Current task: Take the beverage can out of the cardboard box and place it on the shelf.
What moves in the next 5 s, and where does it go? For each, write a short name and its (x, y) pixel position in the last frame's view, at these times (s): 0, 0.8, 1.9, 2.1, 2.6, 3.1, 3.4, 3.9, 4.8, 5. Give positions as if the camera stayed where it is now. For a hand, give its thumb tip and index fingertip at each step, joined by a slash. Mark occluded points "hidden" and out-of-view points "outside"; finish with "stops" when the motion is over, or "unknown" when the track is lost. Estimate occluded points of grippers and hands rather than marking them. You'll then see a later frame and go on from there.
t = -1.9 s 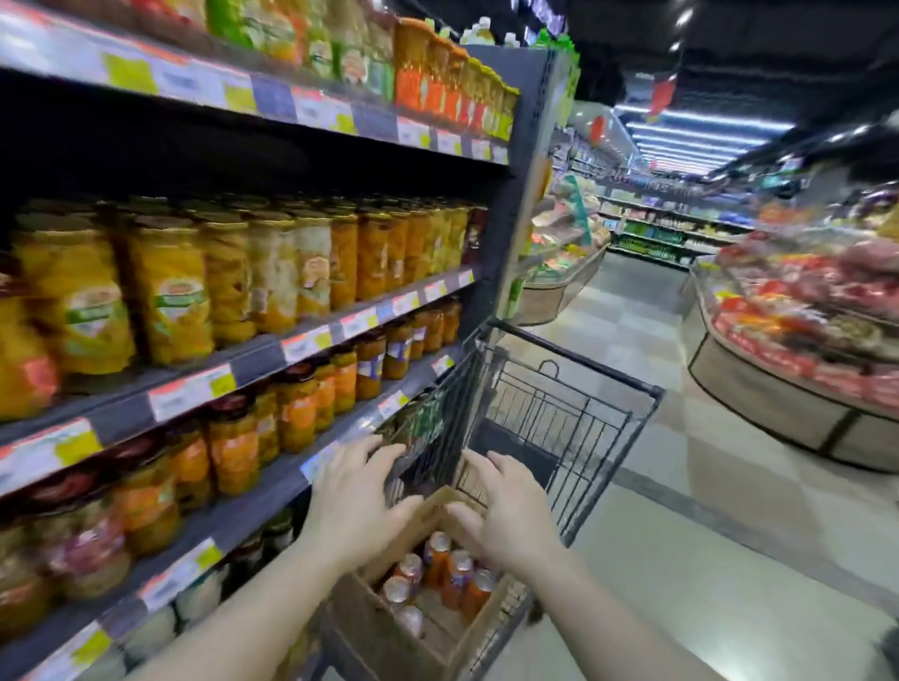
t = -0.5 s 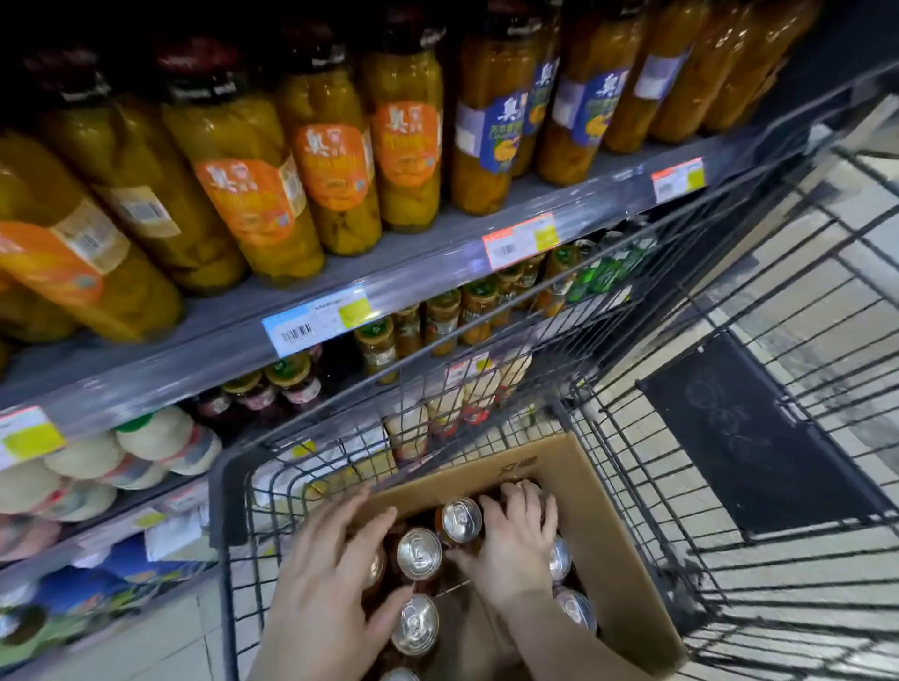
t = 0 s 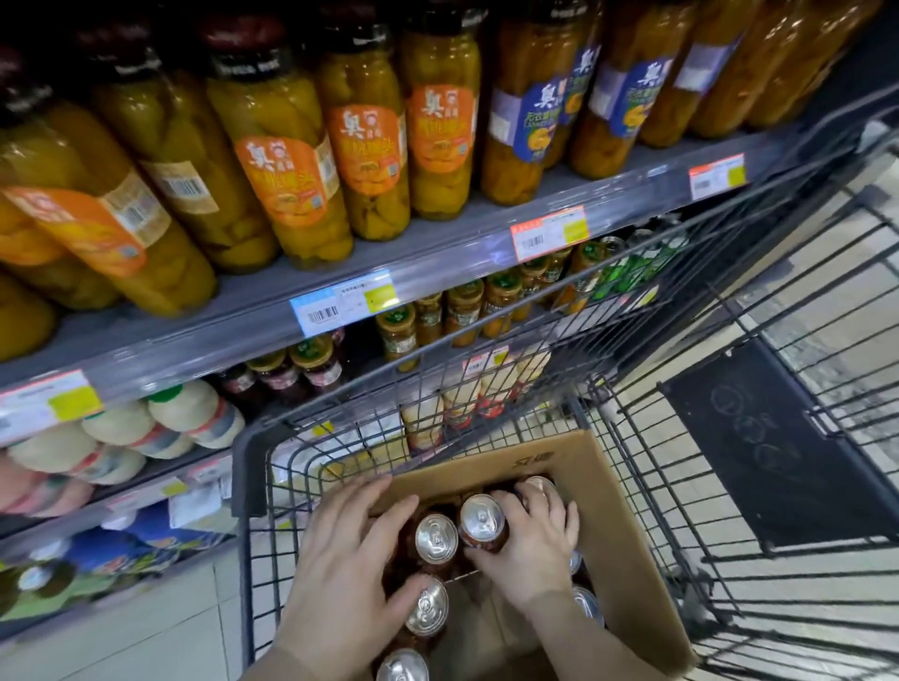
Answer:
orange Fanta can: (482, 522) (457, 513) (360, 521) (369, 526) (391, 532) hidden hidden hidden hidden hidden
orange Fanta can: (434, 542) (434, 542) (463, 565) (465, 563) (513, 531) hidden hidden hidden hidden hidden
left hand: (431, 587)/(413, 500) (478, 575)/(447, 446) (396, 584)/(367, 480) (405, 586)/(374, 484) (442, 618)/(389, 474) unknown
right hand: (462, 561)/(489, 512) (458, 590)/(465, 445) (498, 571)/(484, 534) (486, 589)/(473, 523) (488, 581)/(520, 461) unknown

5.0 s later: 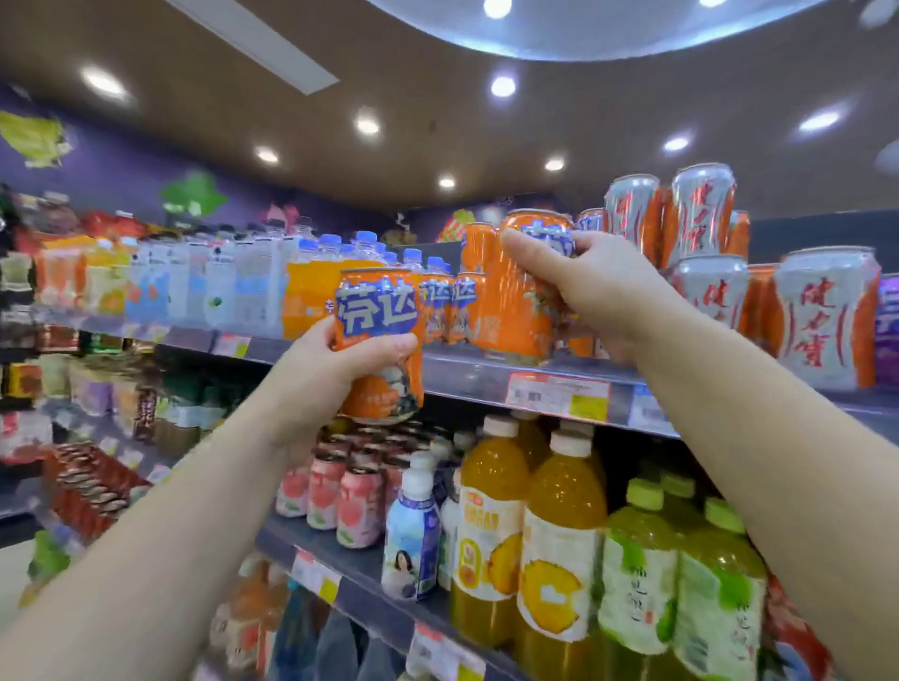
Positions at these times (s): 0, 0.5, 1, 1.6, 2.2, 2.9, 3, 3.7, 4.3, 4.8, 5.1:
orange Fanta can: (379, 345) (302, 302) (294, 320) (303, 324) (403, 274) (434, 304) (434, 303) (407, 302) hidden hidden hidden
orange Fanta can: (523, 285) (416, 296) (422, 307) (394, 304) (383, 298) (383, 298) (383, 298) (383, 298) hidden hidden hidden
left hand: (415, 350)/(408, 324) (326, 305)/(338, 289) (316, 323)/(332, 310) (329, 325)/(340, 310) (376, 286)/(399, 274) (398, 344)/(390, 292) (397, 346)/(390, 293) (416, 357)/(407, 316) unknown
right hand: (497, 238)/(513, 263) (376, 260)/(426, 277) (399, 327)/(439, 318) (373, 304)/(429, 281) (412, 304)/(440, 291) (431, 326)/(476, 309) (431, 327)/(475, 310) (443, 333)/(495, 289) unknown

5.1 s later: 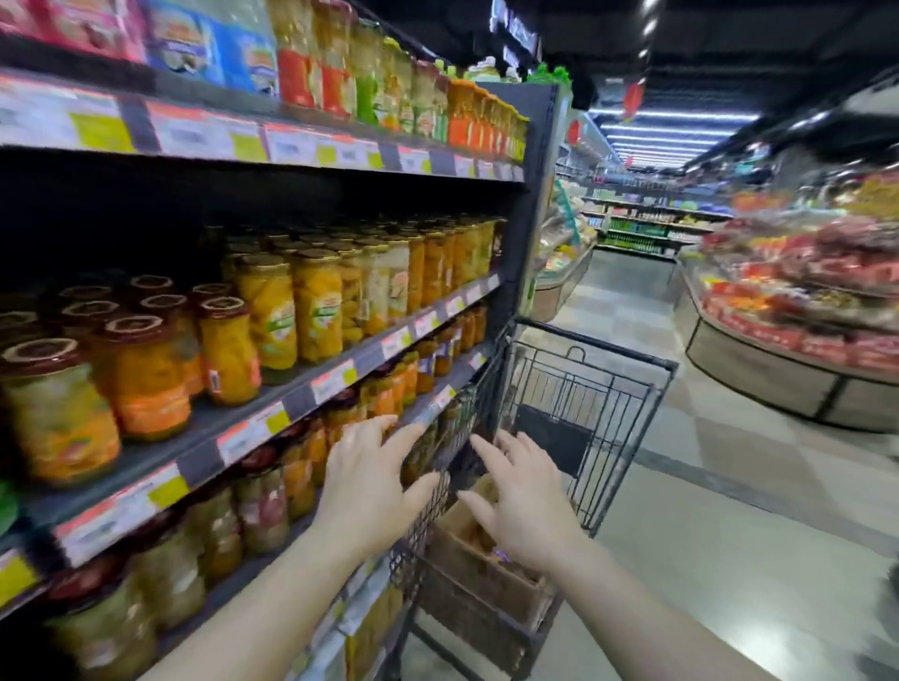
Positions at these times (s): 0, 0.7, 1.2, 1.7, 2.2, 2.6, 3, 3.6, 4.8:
orange Fanta can: hidden (491, 571) (491, 571) (491, 571) (496, 568) (493, 557) (498, 511) (512, 478) (533, 482)
left hand: (440, 466)/(422, 415) (513, 431)/(494, 413) (499, 464)/(481, 449) (511, 523)/(487, 505) (517, 551)/(480, 537) (513, 545)/(474, 526) (521, 504)/(494, 481) (517, 480)/(491, 448) (522, 540)/(502, 523)
right hand: (459, 482)/(474, 425) (534, 431)/(533, 402) (513, 482)/(508, 457) (517, 516)/(508, 484) (520, 516)/(511, 477) (520, 518)/(509, 481) (523, 505)/(509, 470) (517, 484)/(507, 464) (529, 491)/(524, 478)

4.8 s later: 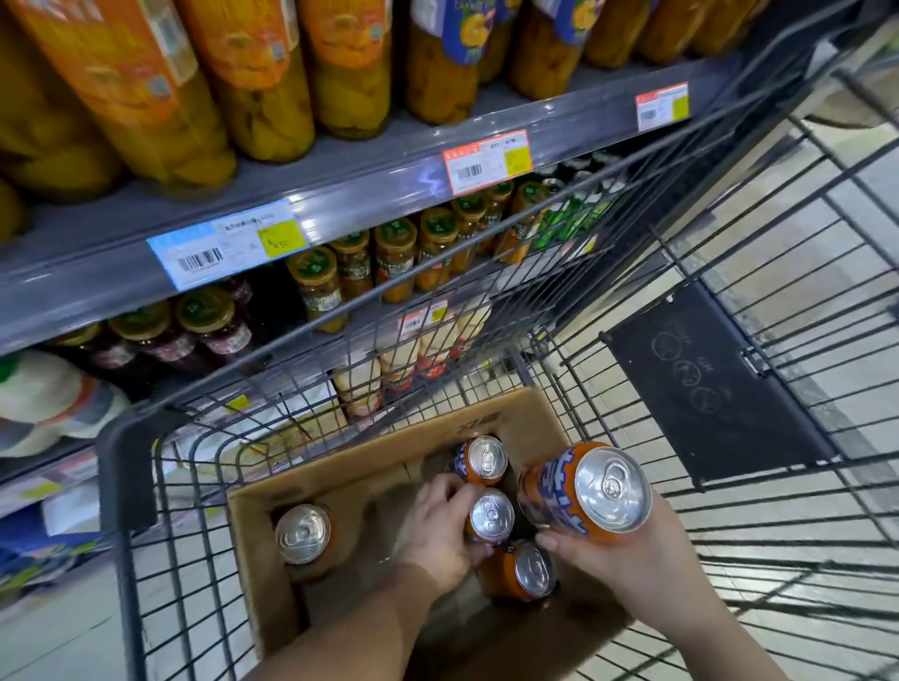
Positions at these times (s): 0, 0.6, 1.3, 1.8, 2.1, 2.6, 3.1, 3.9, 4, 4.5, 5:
left hand: (492, 545)/(484, 484) (489, 541)/(476, 456) unknown

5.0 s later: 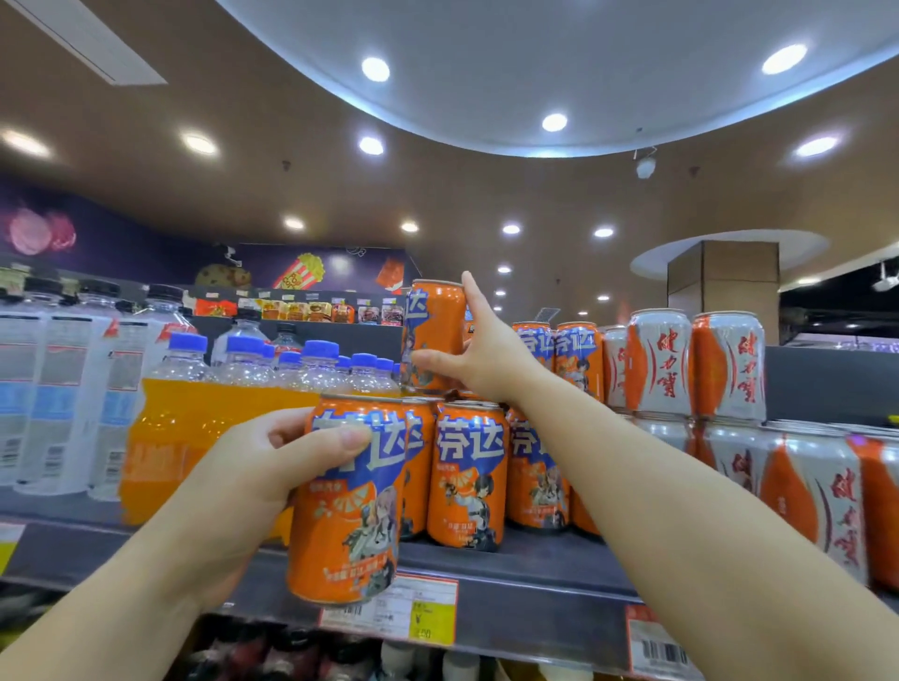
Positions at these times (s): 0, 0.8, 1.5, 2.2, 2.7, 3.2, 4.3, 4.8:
orange Fanta can: (434, 337) (416, 345) (417, 346) (417, 346) (417, 346) (417, 346) hidden hidden
orange Fanta can: (348, 497) (348, 506) (462, 489) (534, 320) (476, 349) (477, 348) hidden hidden
left hand: (377, 472)/(396, 428) (390, 459)/(386, 440) (481, 439)/(480, 428) (491, 575)/(478, 431) (483, 593)/(471, 437) (483, 584)/(466, 431) outside unknown
right hand: (411, 354)/(464, 271) (401, 362)/(442, 295) (457, 513)/(455, 332) (511, 323)/(529, 265) (453, 349)/(481, 290) (463, 378)/(487, 341) outside unknown

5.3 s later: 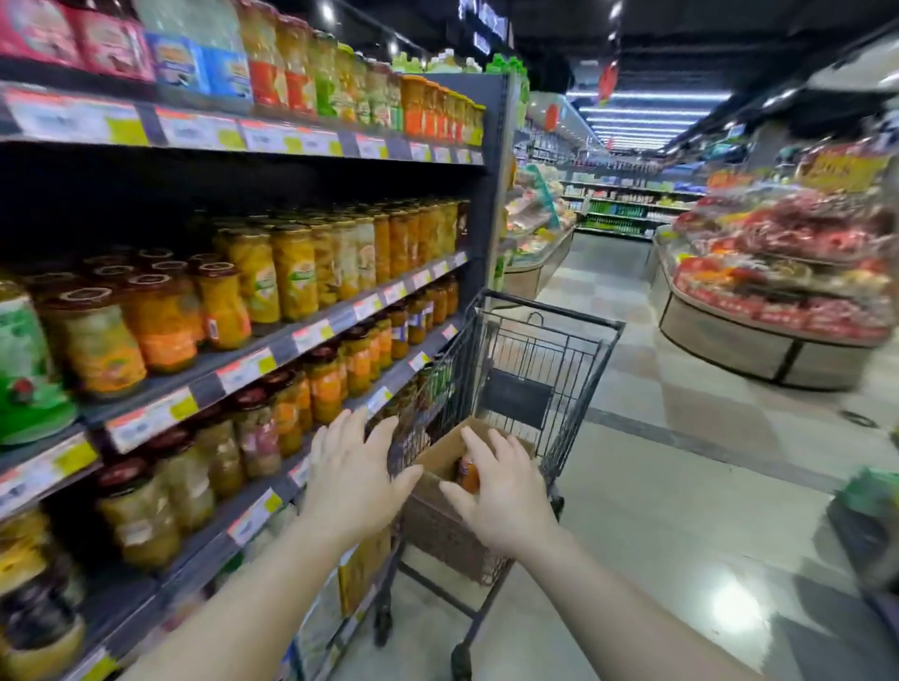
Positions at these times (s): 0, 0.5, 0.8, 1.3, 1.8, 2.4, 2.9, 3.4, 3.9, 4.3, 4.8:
orange Fanta can: hidden hidden (430, 493) (430, 493) (430, 493) (440, 489) (459, 418) (429, 421) (431, 414) (432, 409) (422, 359)
orange Fanta can: hidden hidden (472, 520) (472, 520) (472, 520) (472, 520) (472, 520) (472, 520) (473, 540) (471, 495) (450, 397)
left hand: (423, 456)/(394, 408) (434, 375)/(421, 349) (440, 390)/(424, 373) (439, 427)/(418, 417) (431, 472)/(410, 446) (433, 473)/(412, 446) (470, 440)/(446, 413) (442, 445)/(422, 417) (445, 436)/(423, 414) (445, 430)/(423, 406) (437, 376)/(406, 354)
right hand: (441, 476)/(465, 422) (475, 386)/(486, 359) (476, 408)/(476, 384) (461, 474)/(446, 458) (439, 514)/(425, 495) (444, 508)/(433, 493) (468, 439)/(445, 420) (483, 503)/(449, 496) (484, 533)/(451, 539) (485, 501)/(452, 493) (460, 416)/(438, 401)

